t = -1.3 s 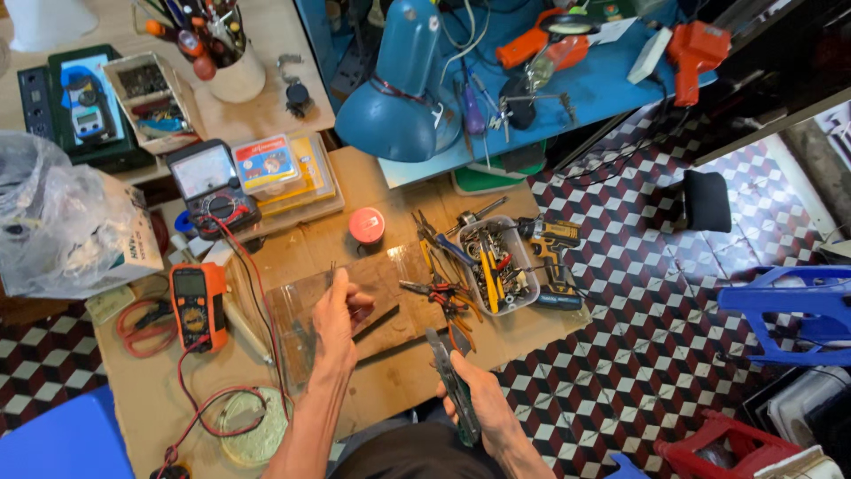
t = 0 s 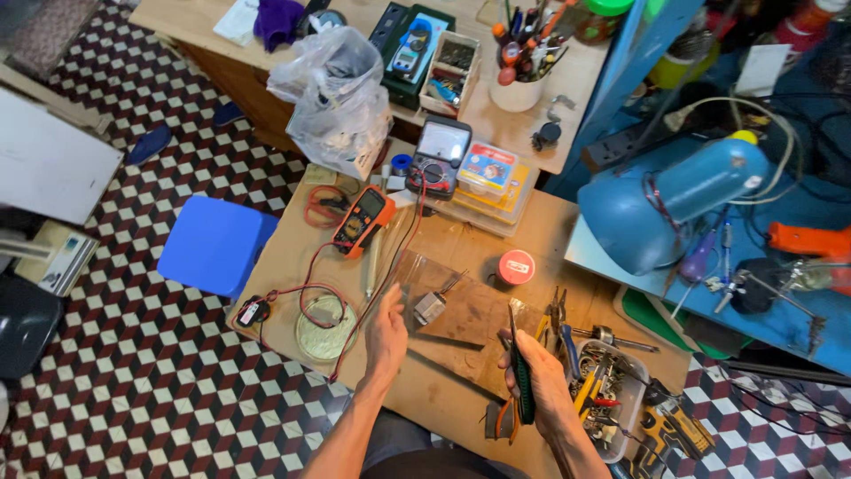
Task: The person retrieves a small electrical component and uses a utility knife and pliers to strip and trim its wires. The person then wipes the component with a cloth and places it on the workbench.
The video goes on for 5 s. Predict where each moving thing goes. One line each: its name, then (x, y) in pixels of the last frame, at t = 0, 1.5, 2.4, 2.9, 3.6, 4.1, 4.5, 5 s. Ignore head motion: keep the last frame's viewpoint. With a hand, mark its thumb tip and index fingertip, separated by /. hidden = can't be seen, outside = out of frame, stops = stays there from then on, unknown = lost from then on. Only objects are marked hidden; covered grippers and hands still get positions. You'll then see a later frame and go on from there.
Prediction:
dark green utility knife: (521, 373) (449, 345) (424, 282) (422, 286) (473, 349) (501, 386) (513, 404) (517, 404)
round tin can of tissues: hidden (307, 19) (327, 31) (304, 15) (433, 194) (517, 211) (541, 213) (547, 236)
left hand: (396, 310)/(398, 291) (376, 274)/(382, 263) (328, 54)/(326, 42) (300, 7)/outside (419, 223)/(411, 200) (501, 241)/(492, 223) (542, 239)/(529, 233) (533, 247)/(530, 234)
right hand: (524, 338)/(503, 336) (453, 307)/(439, 331) (425, 270)/(423, 271) (425, 261)/(423, 266) (482, 314)/(475, 315) (510, 351)/(499, 352) (524, 368)/(509, 371) (529, 371)/(517, 369)

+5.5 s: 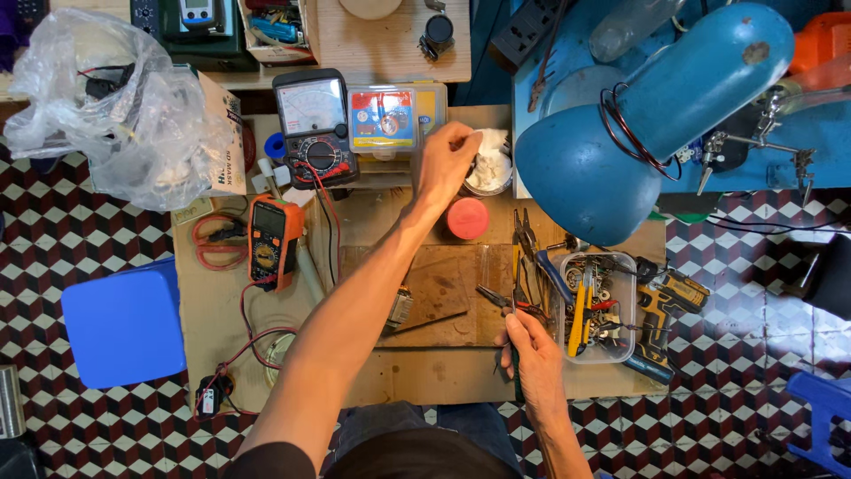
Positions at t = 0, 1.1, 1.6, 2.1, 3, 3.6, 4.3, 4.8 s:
dark green utility knife: (516, 359) (499, 330) (521, 405) (480, 242) (427, 309) (467, 179) (465, 192) (460, 241)
round tin can of tissues: (487, 164) (487, 164) (487, 164) (487, 164) (487, 164) (488, 158) (489, 164) (475, 194)
small motor with shaft and copper coil: (399, 307) (399, 307) (399, 307) (398, 301) (338, 352) (349, 362) (346, 362) (341, 362)
crumpled white wiping cloth: (489, 141) (500, 280) (535, 272) stops
flat brown wooden block: (431, 294) (431, 294) (431, 294) (431, 294) (424, 301) (466, 315) stops
left hand: (478, 137)/(474, 143) (494, 289)/(497, 297) (444, 321)/(423, 296) (409, 307)/(384, 285) (352, 353)/(338, 353) (362, 366)/(349, 359) (358, 369)/(346, 354) (353, 370)/(336, 356)
right hand: (513, 319)/(502, 313) (479, 325)/(503, 308) (516, 367)/(511, 352) (460, 250)/(486, 228) (429, 331)/(413, 276) (464, 186)/(477, 174) (470, 201)/(474, 188) (464, 244)/(463, 236)

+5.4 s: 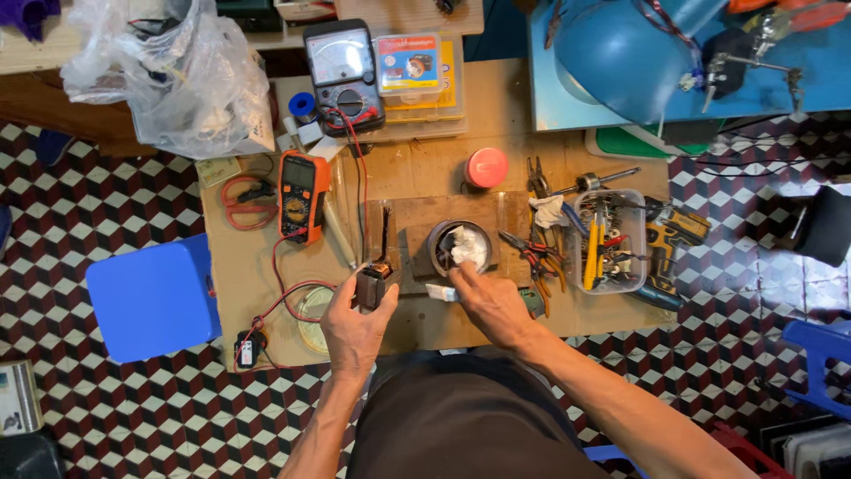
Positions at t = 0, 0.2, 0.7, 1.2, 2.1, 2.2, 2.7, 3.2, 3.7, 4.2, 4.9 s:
dark green utility knife: (479, 297) (523, 299) (652, 243) (687, 179) (676, 229) (639, 244) (550, 190) (655, 191) (693, 176) (702, 230) (537, 307)
small motor with shaft and copper coil: (372, 285) (409, 282) (444, 322) (446, 368) (446, 341) (448, 339) (422, 365) (425, 350) (442, 344) (455, 324) (399, 316)
green plastic lid: (636, 142) (636, 142) (636, 142) (636, 142) (636, 142) (636, 142) (636, 142) (636, 142) (652, 140) (683, 155) (463, 255)
thin dark rectangular plate: (691, 133) (691, 133) (691, 133) (678, 134) (670, 167) (615, 193) (538, 148) (551, 139) stops
left hand: (394, 289)/(371, 274) (430, 288)/(406, 268) (468, 325)/(442, 310) (469, 365)/(444, 359) (468, 341)/(447, 340) (471, 337)/(452, 332) (444, 363)/(424, 361) (447, 347)/(425, 345) (459, 343)/(440, 336) (478, 323)/(460, 321) (426, 318)/(392, 299)
right hand: (469, 298)/(458, 273) (514, 297)/(515, 276) (671, 194)/(668, 200) (696, 128)/(707, 140) (692, 187)/(700, 190) (640, 210)/(650, 211) (554, 155)/(558, 156) (702, 152)/(693, 164) (703, 123)/(702, 139) (710, 177)/(711, 183) (515, 266)/(524, 270)

